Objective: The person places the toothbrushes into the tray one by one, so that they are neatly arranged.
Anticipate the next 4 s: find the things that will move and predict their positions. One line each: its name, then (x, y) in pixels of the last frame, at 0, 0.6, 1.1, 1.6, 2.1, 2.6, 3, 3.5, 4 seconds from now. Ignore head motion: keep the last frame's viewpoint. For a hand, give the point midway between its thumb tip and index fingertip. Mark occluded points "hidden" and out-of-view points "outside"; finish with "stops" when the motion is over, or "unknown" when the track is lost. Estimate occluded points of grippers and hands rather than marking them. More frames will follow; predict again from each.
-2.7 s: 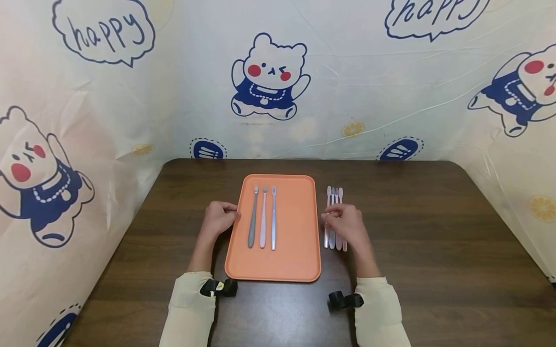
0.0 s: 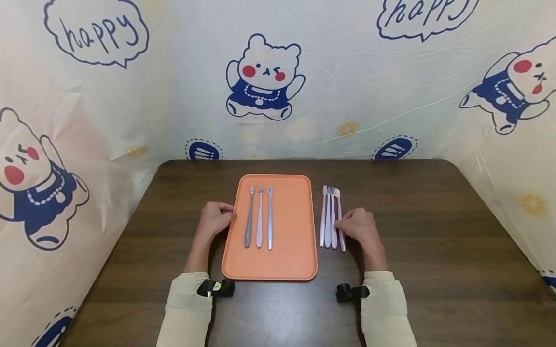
slim pink toothbrush: (341, 220) (340, 218) (326, 214) (312, 214) (303, 215) (290, 215) (285, 216) (280, 217) (278, 219)
right hand: (331, 227) (332, 224) (319, 220) (306, 220) (295, 220) (283, 220) (278, 220) (271, 222) (270, 224)

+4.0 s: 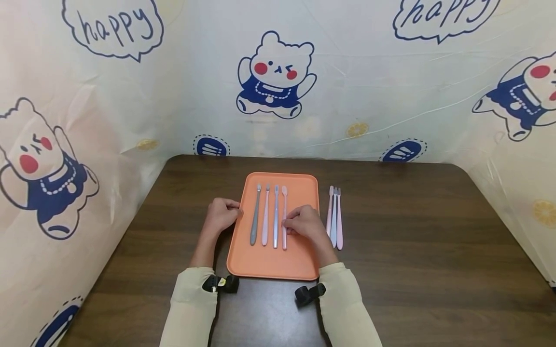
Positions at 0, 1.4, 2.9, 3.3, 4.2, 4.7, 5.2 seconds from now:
right hand: (276, 223) (288, 217) (324, 218) (329, 218) (334, 223) stops

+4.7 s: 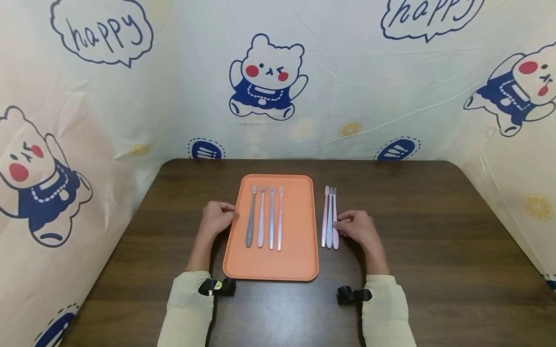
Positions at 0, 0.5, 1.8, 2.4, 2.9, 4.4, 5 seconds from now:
lilac toothbrush with a rounded handle: (335, 218) (336, 218) (338, 217) (335, 213) (325, 213) (297, 217) (292, 217)
right hand: (329, 223) (329, 223) (331, 223) (327, 219) (317, 220) (290, 220) (284, 221)

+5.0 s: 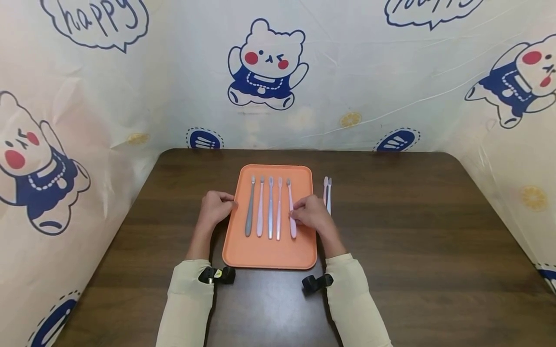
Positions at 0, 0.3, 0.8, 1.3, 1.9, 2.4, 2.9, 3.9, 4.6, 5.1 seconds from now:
right hand: (283, 212) (280, 214) (280, 216) (280, 216) (284, 211) (293, 209) (309, 207) (323, 213) (325, 213) (328, 216)

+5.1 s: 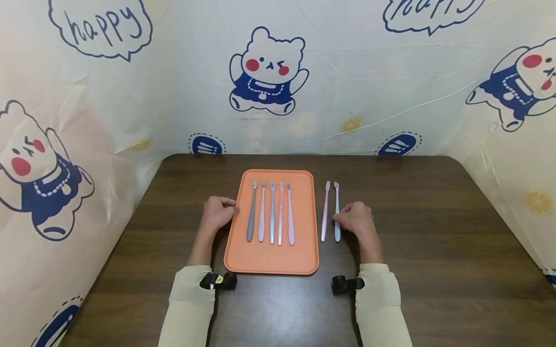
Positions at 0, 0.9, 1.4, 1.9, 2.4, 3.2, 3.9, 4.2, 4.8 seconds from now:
light blue toothbrush: (337, 211) (330, 209) (318, 209) (310, 210) (302, 211) stops
right hand: (330, 220) (323, 215) (312, 214) (303, 215) (295, 216) (292, 218) stops

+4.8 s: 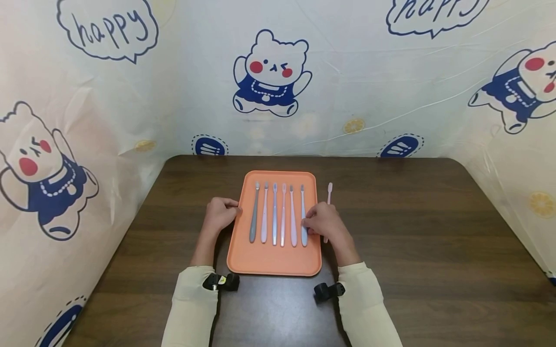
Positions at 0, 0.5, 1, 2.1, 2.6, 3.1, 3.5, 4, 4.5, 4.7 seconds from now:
right hand: (296, 221) (307, 213) (321, 214) (321, 223) (322, 223) (322, 225) (323, 222) (319, 221) (316, 218) (314, 218)

